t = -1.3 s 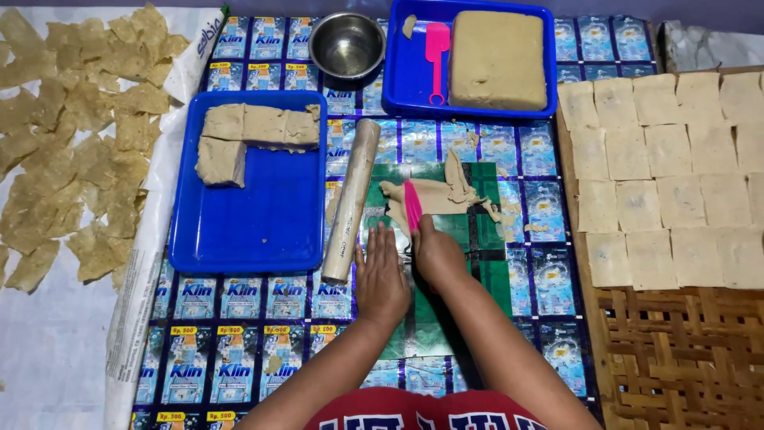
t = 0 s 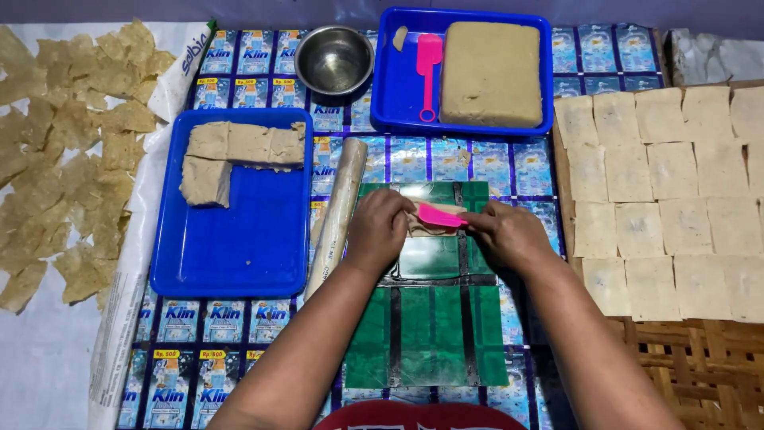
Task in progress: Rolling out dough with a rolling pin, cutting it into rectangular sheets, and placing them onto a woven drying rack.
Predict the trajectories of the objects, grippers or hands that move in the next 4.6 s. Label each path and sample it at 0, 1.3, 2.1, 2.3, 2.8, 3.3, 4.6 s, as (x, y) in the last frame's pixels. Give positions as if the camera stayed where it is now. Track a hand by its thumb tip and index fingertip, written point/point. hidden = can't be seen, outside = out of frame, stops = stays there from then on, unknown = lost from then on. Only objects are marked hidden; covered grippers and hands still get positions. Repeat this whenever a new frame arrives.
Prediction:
pipe-shaped rolling pin: (335, 221) (419, 219) (414, 214) (415, 215) (416, 225) (417, 222) (436, 258)
pink plastic spatula: (451, 219) (520, 206) stops
flattened piece of dough: (430, 222) (421, 230) (414, 224) (414, 224) (416, 230) (417, 206) (451, 224)
left hand: (402, 213)/(412, 214) (397, 240)/(403, 204) (372, 187)/(366, 195) (372, 187)/(366, 196) (375, 188)/(368, 180) (374, 198)/(371, 173) (430, 209)/(445, 173)
right hand: (475, 228)/(461, 221) (443, 197)/(464, 197) (450, 185)/(461, 195) (450, 187)/(462, 198) (446, 179)/(460, 171) (452, 197)/(456, 164) (441, 285)/(459, 251)

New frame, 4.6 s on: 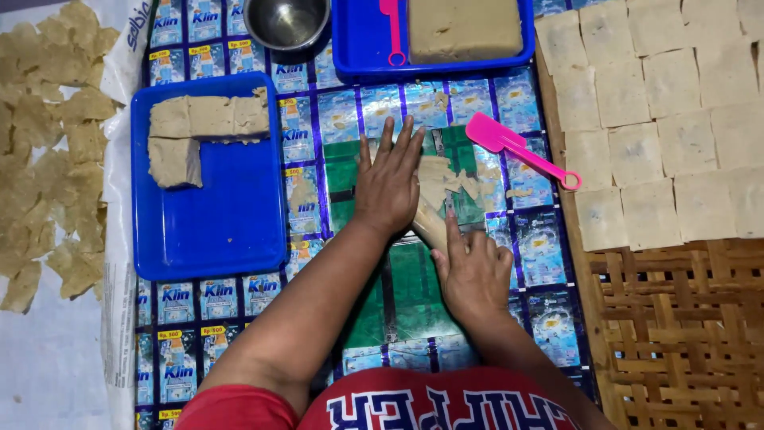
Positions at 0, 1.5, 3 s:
pipe-shaped rolling pin: (427, 222) (403, 219) (401, 224)
flattened piece of dough: (437, 185) (404, 188) (398, 201)
left hand: (413, 171)/(424, 128) (366, 212)/(352, 178) (368, 224)/(356, 194)
right hand: (433, 251)/(449, 213) (430, 204)/(438, 168) (436, 195)/(434, 160)

